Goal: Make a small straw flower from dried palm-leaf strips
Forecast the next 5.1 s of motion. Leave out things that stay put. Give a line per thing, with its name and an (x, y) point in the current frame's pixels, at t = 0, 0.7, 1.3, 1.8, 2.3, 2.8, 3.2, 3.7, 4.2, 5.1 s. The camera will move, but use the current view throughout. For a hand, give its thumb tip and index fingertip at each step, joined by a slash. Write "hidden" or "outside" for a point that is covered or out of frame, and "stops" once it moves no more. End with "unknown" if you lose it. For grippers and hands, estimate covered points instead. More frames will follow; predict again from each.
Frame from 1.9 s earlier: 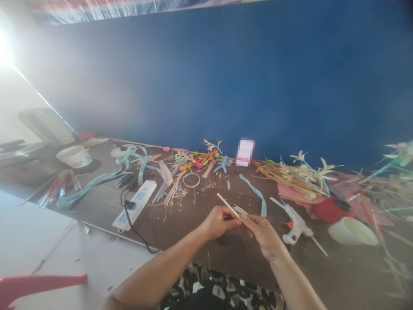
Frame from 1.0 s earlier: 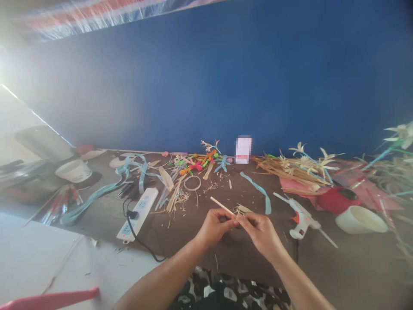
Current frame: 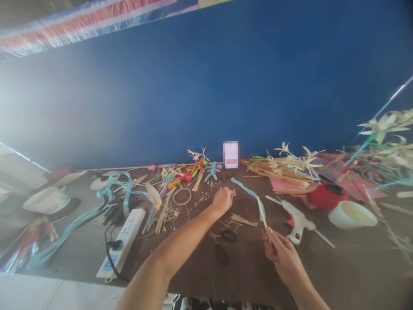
thin straw stick: (263, 217) (261, 218) (248, 212) (221, 219) (220, 233) (263, 194) (236, 212) (235, 218) (223, 229) (248, 226)
small palm-leaf petal: (220, 194) (221, 192) (232, 202) (231, 224) (229, 225) (226, 226) (234, 228) (234, 234) stops
left hand: (234, 195)/(236, 196) (225, 196)/(221, 193) (233, 207)/(232, 205) (235, 227)/(234, 224) (234, 243)/(235, 244) (227, 235)/(227, 237) (234, 238)/(235, 233) (234, 238)/(232, 240) stops
right hand: (267, 231)/(264, 241) (266, 233)/(263, 242) (257, 226)/(253, 225) (235, 223)/(238, 232) (235, 233)/(239, 249) (263, 210)/(261, 221) (237, 229)/(238, 231) (240, 233)/(241, 235) (237, 236)/(241, 252) (241, 229)/(243, 235)

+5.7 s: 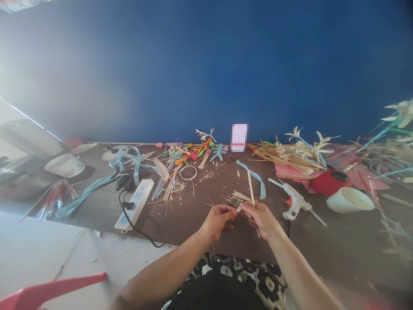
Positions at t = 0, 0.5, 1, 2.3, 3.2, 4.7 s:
thin straw stick: (252, 196) (264, 200) (260, 212) (265, 195) stops
small palm-leaf petal: (239, 208) (227, 200) (226, 178) stops
wide dried palm-leaf strip: (242, 196) (242, 196) (242, 196) (232, 204) (235, 218) (237, 220)
left hand: (237, 212)/(237, 213) (228, 203)/(228, 200) (225, 176)/(226, 173) (237, 200)/(236, 204) (238, 206)/(239, 209) (238, 203)/(242, 210)
right hand: (242, 203)/(245, 211) (260, 210)/(263, 201) (264, 218)/(260, 206) (241, 209)/(243, 216) (243, 211)/(242, 212) (245, 203)/(243, 206)

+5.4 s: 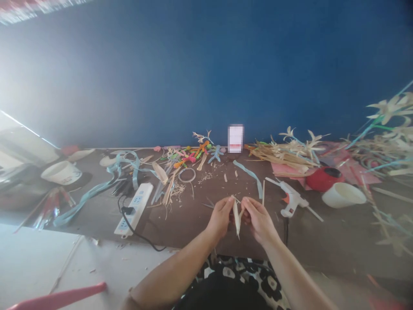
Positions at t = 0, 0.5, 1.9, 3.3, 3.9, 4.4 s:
wide dried palm-leaf strip: (237, 217) (235, 210) (229, 204) (235, 213) (235, 212) (228, 206)
left hand: (233, 198)/(237, 207) (238, 207)/(238, 211) (224, 197)/(227, 199) (230, 219)/(231, 215) (227, 215)/(229, 216) (228, 206)/(226, 197)
right hand: (245, 200)/(246, 211) (247, 199)/(249, 209) (237, 213)/(237, 216) (246, 215)/(245, 216) (244, 214)/(247, 217) (241, 214)/(237, 207)

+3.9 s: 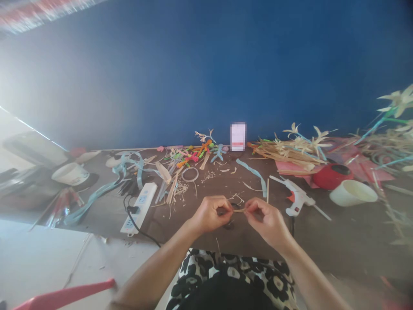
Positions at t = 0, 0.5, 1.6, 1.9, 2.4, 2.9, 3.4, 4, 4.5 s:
wide dried palm-leaf strip: (238, 211) (231, 205) (234, 213) (233, 210) (233, 202) (203, 193) (207, 194) (204, 194) (214, 196)
black-handled scissors: (230, 216) (230, 216) (230, 216) (230, 216) (230, 216) (223, 211) (225, 212) (231, 214) (232, 230)
left hand: (230, 213)/(232, 215) (231, 204)/(229, 195) (230, 198)/(229, 202) (227, 193)/(228, 198) (236, 207)/(236, 208) (206, 192)/(206, 194) (209, 194)/(210, 197) (207, 194)/(207, 197) (217, 198)/(217, 199)
right hand: (247, 212)/(250, 215) (244, 212)/(241, 205) (239, 222)/(239, 222) (238, 217)/(240, 221) (238, 216)/(241, 220) (231, 216)/(231, 210) (237, 217)/(235, 210) (243, 218)/(242, 215) (228, 232)/(232, 234)

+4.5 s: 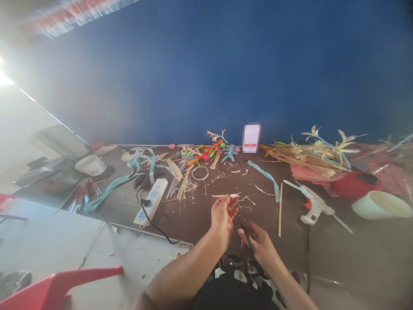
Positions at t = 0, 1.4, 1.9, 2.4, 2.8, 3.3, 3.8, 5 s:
wide dried palm-leaf strip: (225, 195) (230, 201) (239, 206) (241, 211) (241, 210) (245, 214) (245, 211) (247, 211)
black-handled scissors: (247, 231) (254, 224) (259, 211) (257, 212) (258, 212) (256, 217) (256, 212) (257, 205)
left hand: (229, 197)/(228, 198) (236, 202)/(235, 203) (245, 210)/(245, 212) (241, 210)/(241, 207) (242, 209)/(241, 208) (248, 215)/(247, 216) (245, 209)/(248, 213) (248, 215)/(250, 221)
right hand: (240, 232)/(243, 235) (250, 226)/(253, 236) (249, 217)/(255, 214) (248, 219)/(253, 216) (249, 219)/(254, 218) (252, 224)/(251, 213) (248, 217)/(253, 211) (246, 210)/(252, 204)

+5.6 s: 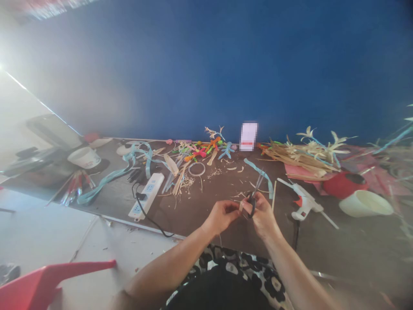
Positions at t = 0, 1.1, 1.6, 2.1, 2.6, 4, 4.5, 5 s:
wide dried palm-leaf strip: (241, 208) (239, 201) (238, 204) (245, 209) (241, 206) (230, 195) stops
black-handled scissors: (253, 198) (253, 222) (253, 223) (261, 206) (259, 206) (253, 218) (254, 220) (256, 223)
left hand: (242, 212)/(242, 211) (239, 204)/(239, 202) (238, 207)/(239, 206) (242, 210)/(243, 211) (245, 208)/(243, 207) (234, 197)/(233, 197) stops
right hand: (244, 202)/(247, 200) (245, 223)/(249, 231) (244, 225)/(255, 234) (248, 212)/(252, 209) (246, 206)/(252, 203) (252, 225)/(264, 228) (251, 226)/(266, 231) (249, 230)/(266, 233)

